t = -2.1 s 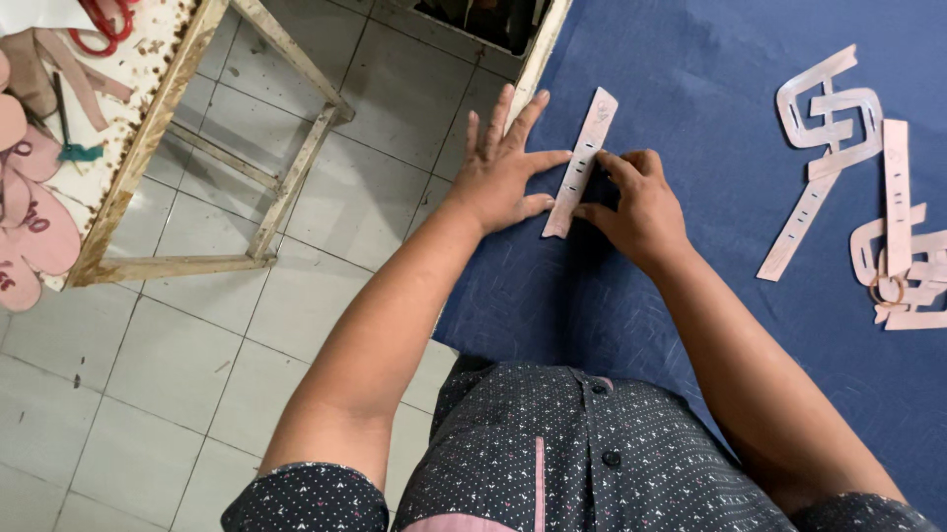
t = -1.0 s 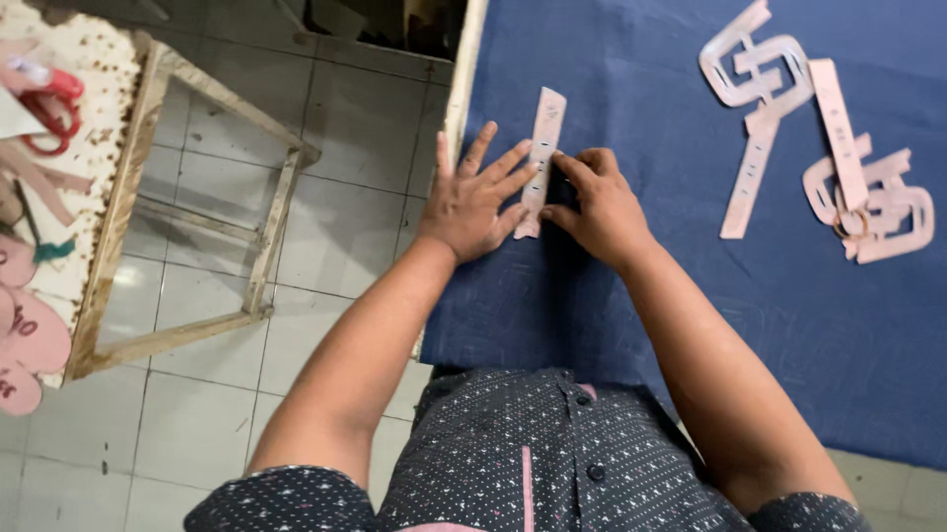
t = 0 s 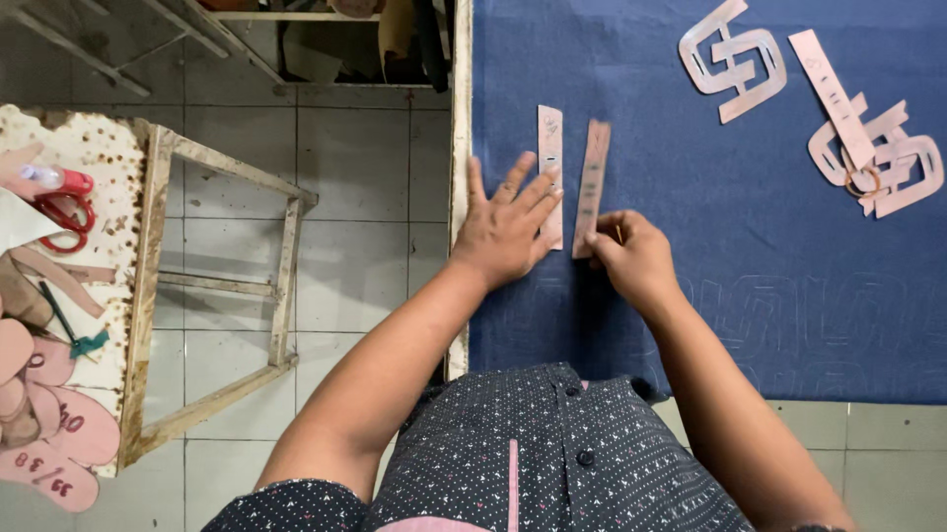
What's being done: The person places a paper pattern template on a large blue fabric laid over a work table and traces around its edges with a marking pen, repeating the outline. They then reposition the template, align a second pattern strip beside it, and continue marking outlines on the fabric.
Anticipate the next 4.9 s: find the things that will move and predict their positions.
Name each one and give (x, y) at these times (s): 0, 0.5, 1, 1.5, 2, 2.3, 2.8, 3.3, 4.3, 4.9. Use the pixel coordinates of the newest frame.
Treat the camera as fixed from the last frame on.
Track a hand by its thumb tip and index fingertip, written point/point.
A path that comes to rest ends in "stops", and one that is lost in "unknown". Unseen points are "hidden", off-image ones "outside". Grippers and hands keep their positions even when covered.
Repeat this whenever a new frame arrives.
pink slotted pattern strip with dark scribble: (550, 177) (540, 176) (518, 166) (519, 166) (517, 169) (522, 176) (521, 193) (521, 185) (509, 185) (511, 185)
pink slotted pattern strip with red mark: (592, 188) (563, 183) (555, 186) (555, 186) (554, 187) (555, 186) (554, 186) (555, 187) (555, 184) (554, 163)
left hand: (552, 235)/(555, 195) (547, 263)/(561, 207) (541, 254)/(546, 197) (542, 254)/(545, 192) (516, 232)/(524, 185) (519, 227)/(535, 181) (521, 246)/(532, 193) (520, 241)/(540, 196) (511, 248)/(527, 194) (494, 241)/(501, 197)
right hand: (590, 236)/(593, 230) (570, 238)/(577, 231) (572, 237)/(578, 211) (569, 247)/(569, 207) (568, 244)/(569, 205) (567, 246)/(568, 207) (568, 247)/(566, 200) (570, 247)/(568, 201) (571, 246)/(571, 200) (531, 251)/(525, 201)

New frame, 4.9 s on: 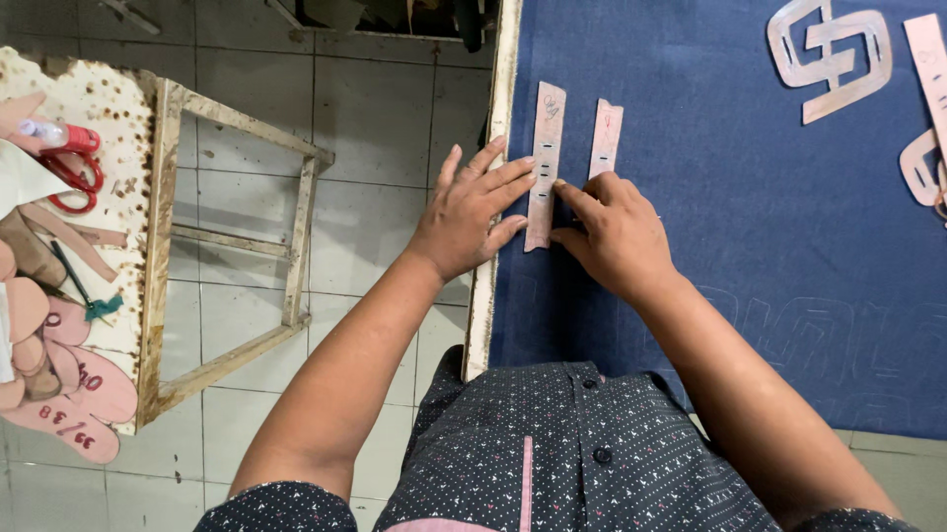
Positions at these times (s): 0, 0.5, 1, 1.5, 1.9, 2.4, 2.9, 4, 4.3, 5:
pink slotted pattern strip with dark scribble: (545, 166) (544, 163) (545, 162) (560, 156) (563, 156) (563, 142) (560, 139) (555, 164) stops
thin marking pen: hidden hidden hidden hidden hidden hidden hidden (572, 245) (562, 252) (566, 195)
left hand: (521, 225)/(533, 178) (524, 225)/(533, 181) (526, 217)/(533, 192) (607, 262)/(595, 240) (608, 267)/(603, 243) (597, 246)/(584, 216) (567, 202)/(565, 162) (549, 226)/(548, 176) (542, 226)/(551, 172) (542, 227)/(539, 188)
right hand: (560, 238)/(558, 185) (558, 238)/(556, 183) (570, 195)/(569, 166) (530, 224)/(531, 215) (538, 235)/(536, 229) (545, 185)/(541, 185) (568, 64)/(568, 69) (582, 262)/(582, 251) (574, 265)/(575, 254) (575, 203)/(578, 196)

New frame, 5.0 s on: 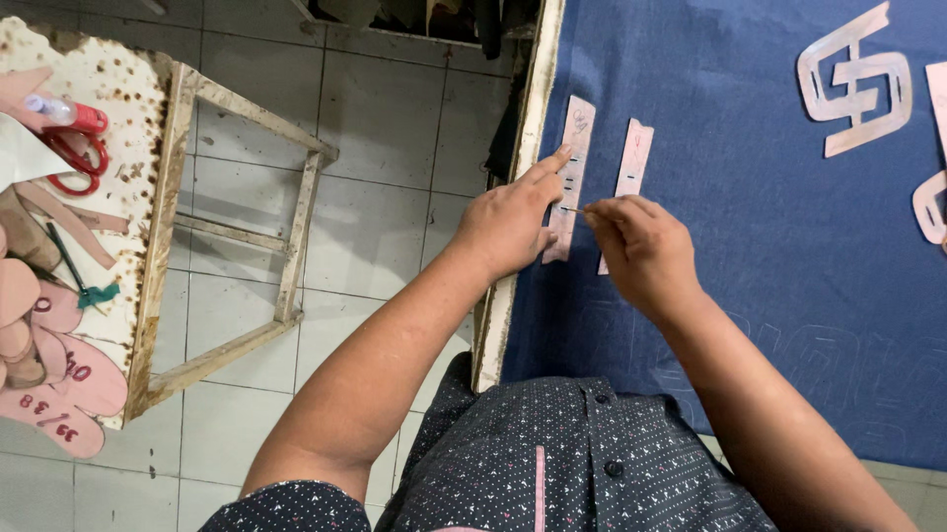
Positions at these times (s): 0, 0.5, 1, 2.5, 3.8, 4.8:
pink slotted pattern strip with dark scribble: (570, 179) (568, 180) (566, 181) (596, 190) (594, 189) (594, 170)
thin marking pen: (580, 210) (579, 192) (587, 164) hidden hidden hidden
left hand: (552, 240)/(551, 200) (544, 234)/(549, 202) (540, 234)/(550, 203) (576, 245)/(592, 197) (575, 243)/(588, 184) (601, 256)/(584, 200)
right hand: (589, 218)/(591, 212) (590, 201)/(590, 193) (602, 168)/(602, 163) (607, 272)/(622, 208) (590, 273)/(606, 203) (602, 193)/(602, 186)

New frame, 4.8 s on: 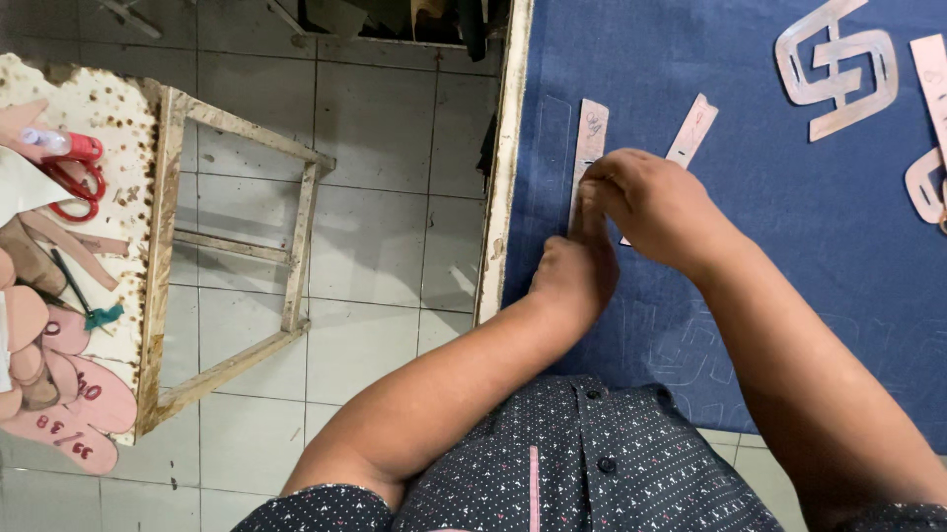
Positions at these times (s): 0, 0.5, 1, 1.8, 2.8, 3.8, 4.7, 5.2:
pink slotted pattern strip with dark scribble: (586, 166) (589, 171) (589, 172) (588, 184) (586, 185) (582, 186) (586, 187) (608, 189)
pink slotted pattern strip with red mark: (679, 154) (679, 154) (679, 154) (679, 154) (679, 154) (679, 154) (744, 166) (753, 162)
thin marking pen: hidden hidden (617, 105) (598, 272) (606, 216) (596, 186) hidden hidden
left hand: (597, 251)/(577, 195) (597, 236)/(591, 219) (594, 232)/(593, 217) (578, 225)/(593, 194) (576, 224)/(590, 187) (571, 217)/(585, 161) (571, 245)/(584, 182) (593, 247)/(607, 185)
right hand: (590, 189)/(590, 181) (593, 98)/(597, 99) (623, 100)/(632, 104) (610, 287)/(612, 280) (615, 216)/(621, 213) (607, 189)/(609, 182) (695, 233)/(705, 190) (615, 266)/(620, 207)

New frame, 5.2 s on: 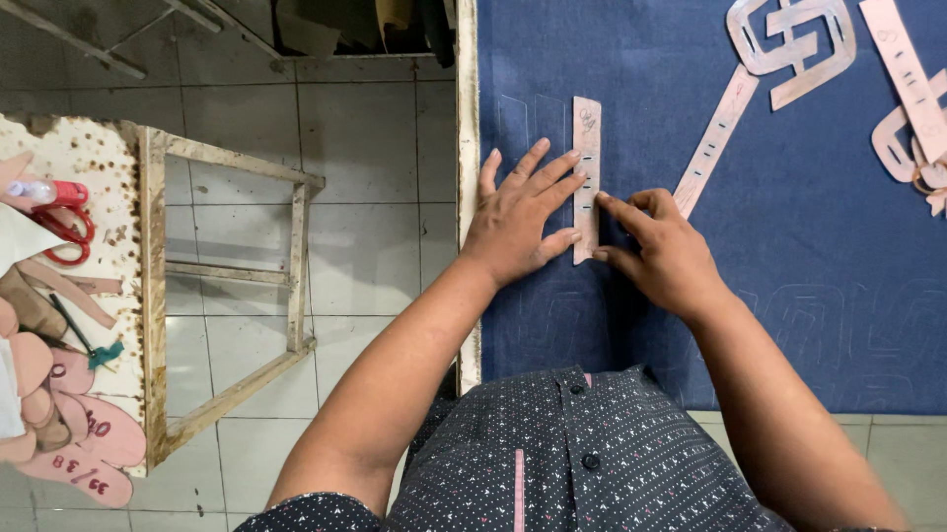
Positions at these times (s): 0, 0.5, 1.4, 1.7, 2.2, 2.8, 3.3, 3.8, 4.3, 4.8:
pink slotted pattern strip with dark scribble: (586, 180) (587, 180) (590, 182) (591, 172) (595, 145) (596, 149) (595, 176) stops
thin marking pen: hidden hidden hidden (606, 156) (600, 127) (592, 93) (603, 181) (613, 264) (590, 274) (592, 184)
left hand: (577, 239)/(584, 176) (579, 240)/(585, 176) (580, 250)/(582, 182) (599, 234)/(586, 173) (604, 244)/(594, 213) (612, 213)/(607, 195) (592, 212)/(599, 196) (584, 233)/(596, 179) (583, 234)/(595, 179) (577, 178)/(587, 186)
right hand: (601, 256)/(599, 196) (602, 259)/(601, 197) (607, 244)/(606, 197) (623, 160)/(623, 155) (582, 180)/(587, 174) (600, 83)/(609, 85) (631, 184)/(630, 181) (626, 278)/(629, 270) (598, 292)/(600, 282) (597, 194)/(602, 186)

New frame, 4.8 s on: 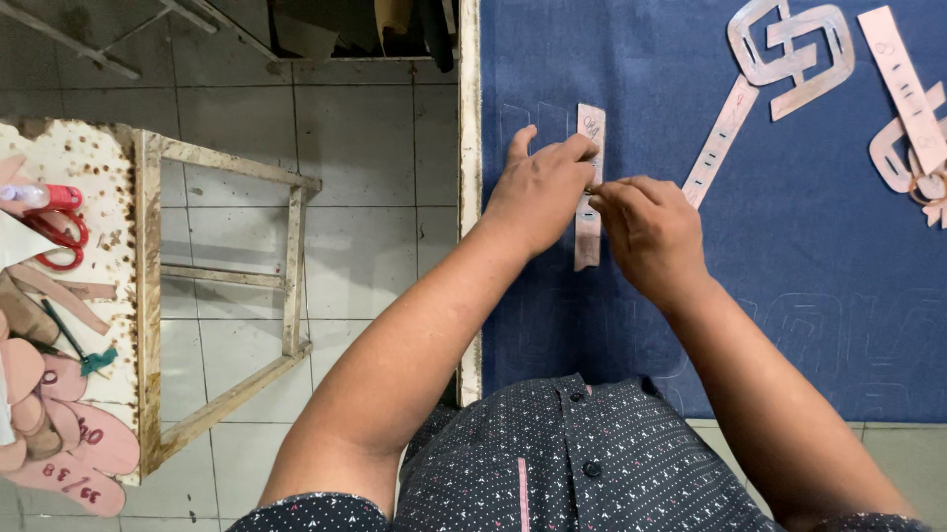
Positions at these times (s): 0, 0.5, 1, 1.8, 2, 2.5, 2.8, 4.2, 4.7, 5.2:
pink slotted pattern strip with dark scribble: (589, 186) (588, 189) (587, 190) (582, 189) (581, 186) (607, 187) (609, 187) (612, 191) stops
thin marking pen: (592, 191) (602, 218) (600, 201) (596, 168) hidden hidden hidden hidden (615, 181) (615, 107)
left hand: (577, 185)/(586, 192) (576, 220)/(586, 187) (575, 218)/(581, 190) (570, 213)/(577, 185) (567, 215)/(573, 186) (587, 244)/(596, 177) (595, 243)/(600, 176) (602, 253)/(610, 184) (599, 259)/(613, 194) (603, 257)/(615, 199)
right hand: (597, 201)/(602, 192) (612, 223)/(620, 221) (611, 209)/(612, 203) (611, 168)/(617, 167) (647, 159)/(643, 153) (683, 218)/(699, 177) (620, 251)/(625, 199) (622, 257)/(626, 202) (624, 177)/(628, 171) (627, 103)/(628, 101)

